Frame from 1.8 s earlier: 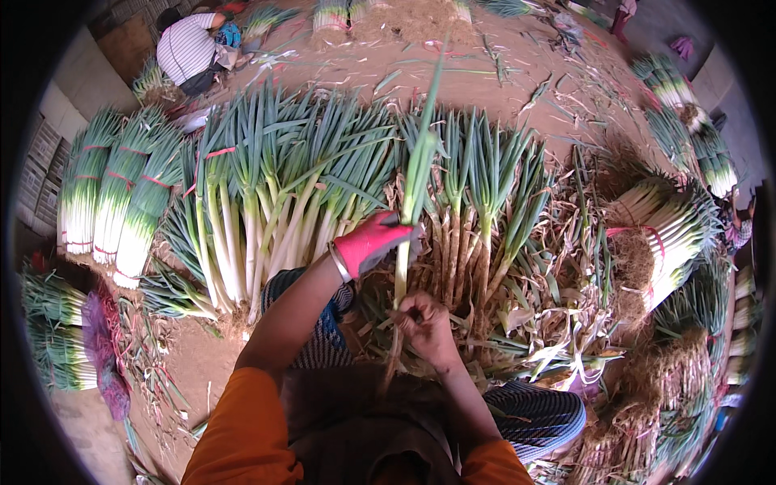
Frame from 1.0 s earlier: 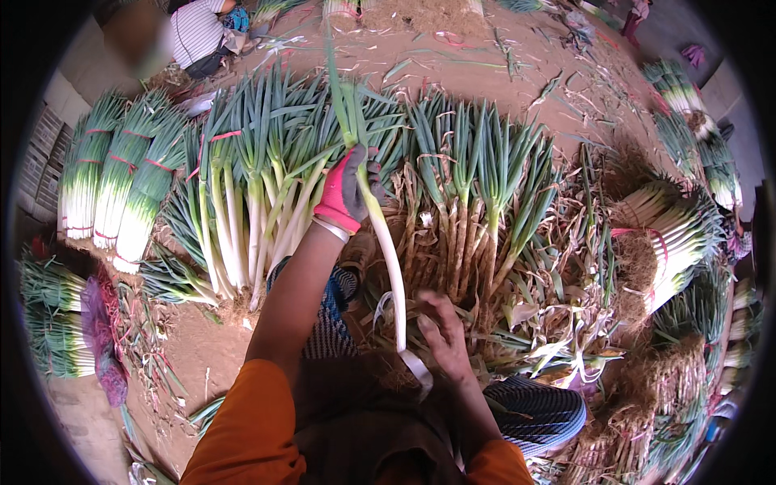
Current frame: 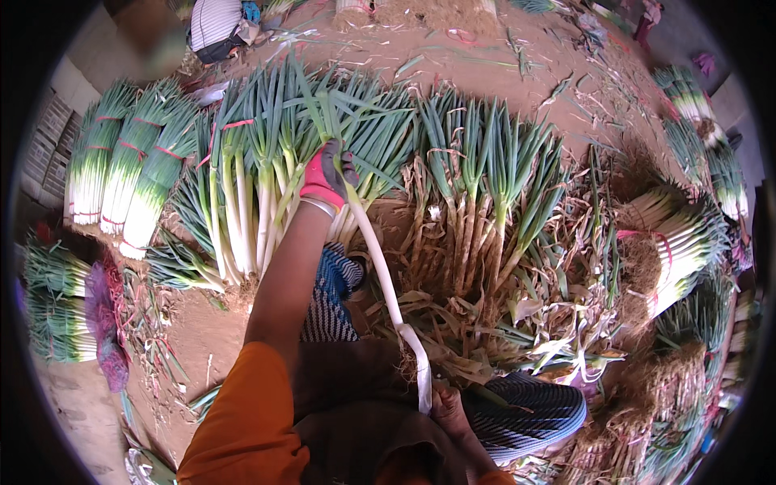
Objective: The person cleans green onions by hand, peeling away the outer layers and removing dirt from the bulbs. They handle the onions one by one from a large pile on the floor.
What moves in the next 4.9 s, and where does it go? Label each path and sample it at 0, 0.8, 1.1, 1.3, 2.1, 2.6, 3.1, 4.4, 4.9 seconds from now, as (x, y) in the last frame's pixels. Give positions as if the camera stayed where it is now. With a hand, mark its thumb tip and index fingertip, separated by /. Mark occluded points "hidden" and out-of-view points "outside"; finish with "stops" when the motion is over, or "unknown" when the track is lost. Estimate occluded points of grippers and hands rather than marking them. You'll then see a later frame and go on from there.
green onion with a curved stalk: (353, 198) (349, 189) (382, 204) (349, 173) (259, 189) hidden hidden hidden hidden
thick green onion: hidden hidden hidden hidden (414, 203) (420, 196) (415, 212) (432, 230) (434, 225)
left hand: (334, 139)/(342, 144) (339, 132)/(344, 139) (383, 160)/(398, 172) (348, 124)/(365, 133) (270, 218)/(264, 211) (370, 185)/(373, 191) (420, 196)/(425, 201) (429, 188)/(447, 195) (429, 201)/(431, 191)
right hand: (425, 387)/(420, 393) (374, 315)/(373, 308) (387, 306)/(387, 315) (398, 362)/(398, 360) (400, 275)/(416, 275) (405, 305)/(400, 301) (390, 353)/(393, 332) (436, 309)/(446, 296) (440, 223)/(442, 231)

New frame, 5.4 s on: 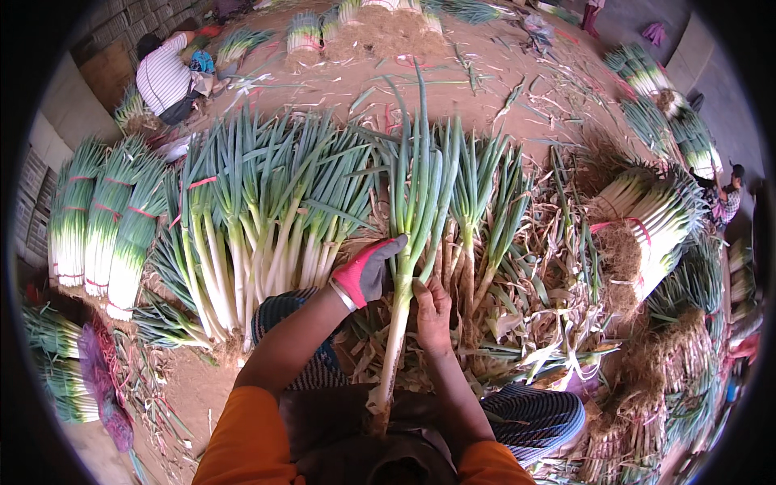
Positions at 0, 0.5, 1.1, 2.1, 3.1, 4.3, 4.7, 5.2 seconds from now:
thick green onion: (405, 267) (410, 261) (393, 261) (336, 222) (331, 203) (235, 198) (233, 248) hidden
left hand: (402, 239)/(415, 238) (401, 227)/(415, 228) (387, 228)/(400, 236) (319, 178)/(330, 187) (328, 181)/(346, 189) (230, 169)/(245, 171) (253, 255)/(249, 255) (343, 250)/(350, 248)
right hand: (418, 284)/(413, 295) (425, 261)/(414, 261) (406, 381)/(404, 384) (379, 374)/(383, 358) (418, 441)/(421, 441) (392, 405)/(399, 406) (406, 311)/(407, 307) (387, 318)/(392, 310)

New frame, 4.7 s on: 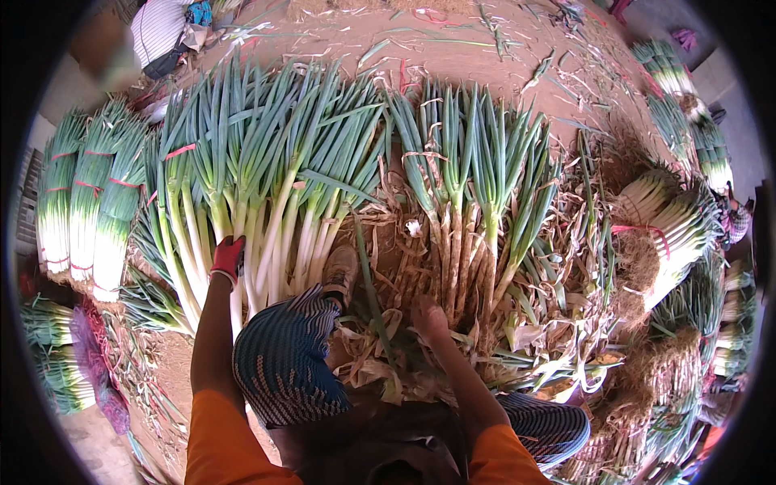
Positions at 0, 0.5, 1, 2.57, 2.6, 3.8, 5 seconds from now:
slender green onion: hidden hidden hidden (383, 257) (386, 260) (368, 243) (349, 236)
left hand: (246, 232)/(242, 231) (355, 246)/(363, 242) (407, 322)/(417, 288) (381, 218)/(389, 217) (384, 219)/(390, 216) (378, 230)/(374, 212) (333, 190)/(353, 197)
right hand: (418, 307)/(419, 302) (394, 307)/(399, 297) (384, 298)/(390, 299) (401, 299)/(396, 304) (401, 281)/(392, 290) (384, 313)/(398, 291) (388, 370)/(391, 362)

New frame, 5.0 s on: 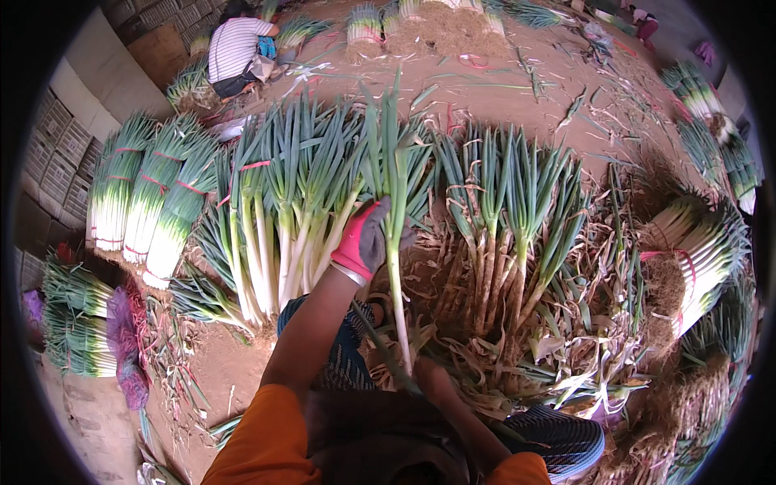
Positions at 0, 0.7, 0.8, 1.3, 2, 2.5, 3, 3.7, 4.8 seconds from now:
slender green onion: (392, 242) (393, 251) (390, 251) (378, 224) (355, 217) (392, 227) (352, 220) (254, 228) hidden
left hand: (380, 198)/(395, 206) (398, 204)/(404, 209) (394, 204)/(405, 212) (366, 188)/(389, 188) (339, 178)/(357, 186) (388, 204)/(406, 212) (346, 181)/(362, 188) (265, 209)/(268, 215) (419, 289)/(426, 267)
right hand: (417, 373)/(420, 367) (387, 280)/(389, 282) (390, 279)/(388, 288) (408, 376)/(410, 373) (398, 364)/(395, 357) (401, 337)/(393, 347) (429, 407)/(427, 422) (445, 329)/(449, 328) (445, 327)/(445, 317)

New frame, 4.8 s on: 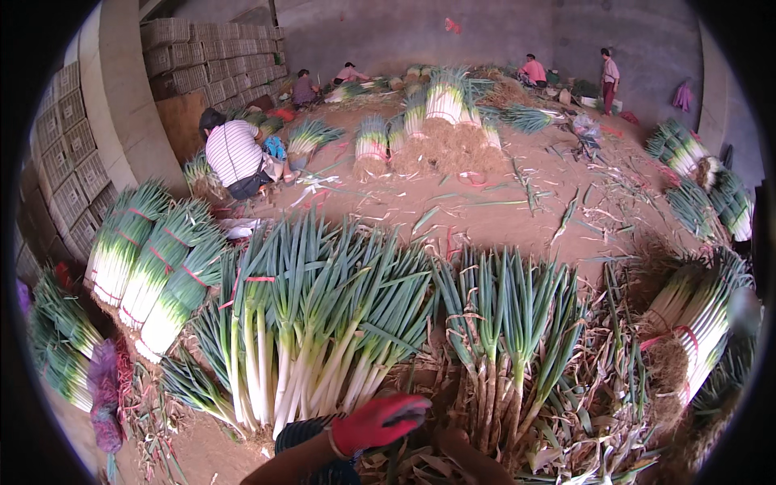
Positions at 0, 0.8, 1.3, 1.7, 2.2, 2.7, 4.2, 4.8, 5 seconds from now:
long green onion: hidden (459, 375) (412, 377) (421, 392) (427, 389) (438, 383) (409, 385) (428, 395) (429, 388)
left hand: (416, 423)/(424, 403) (435, 388)/(435, 383) (406, 348)/(422, 360) (420, 361)/(434, 368) (425, 368)/(440, 375) (436, 372)/(444, 365) (404, 340)/(438, 349) (416, 337)/(439, 338) (433, 355)/(439, 352)
right hand: (444, 444)/(444, 436) (450, 425)/(446, 417) outside (414, 476)/(427, 455) (422, 465)/(423, 466) (439, 424)/(461, 410) outside (413, 410)/(418, 410) (424, 399)/(420, 398)

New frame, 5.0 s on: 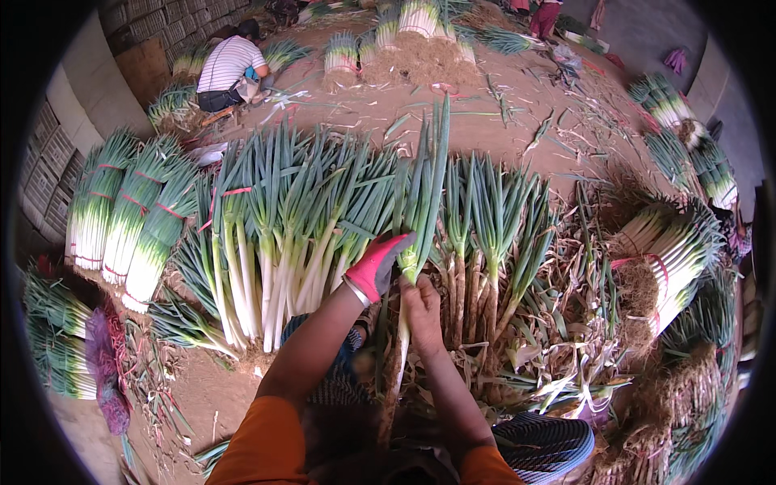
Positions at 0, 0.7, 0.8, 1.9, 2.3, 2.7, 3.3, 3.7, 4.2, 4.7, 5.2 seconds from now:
long green onion: (409, 269) (397, 266) (399, 269) (412, 276) (380, 257) (391, 263) (400, 273) (406, 274) (391, 265) (394, 257) (360, 255)
left hand: (410, 235)/(415, 234) (395, 226)/(409, 231) (398, 228)/(413, 234) (416, 246)/(422, 248) (384, 220)/(397, 230) (393, 221)/(408, 231) (406, 235)/(422, 246) (407, 233)/(424, 238) (384, 214)/(402, 218) (383, 226)/(401, 239) (348, 211)/(365, 216)
right hand: (405, 280)/(401, 281) (404, 354)/(403, 365) (403, 377)/(405, 383) (404, 336)/(413, 337) (407, 427)/(401, 425) (415, 401)/(407, 398) (412, 296)/(394, 314) (401, 326)/(389, 329) (404, 390)/(402, 384) (406, 324)/(386, 345) (415, 412)/(404, 416)

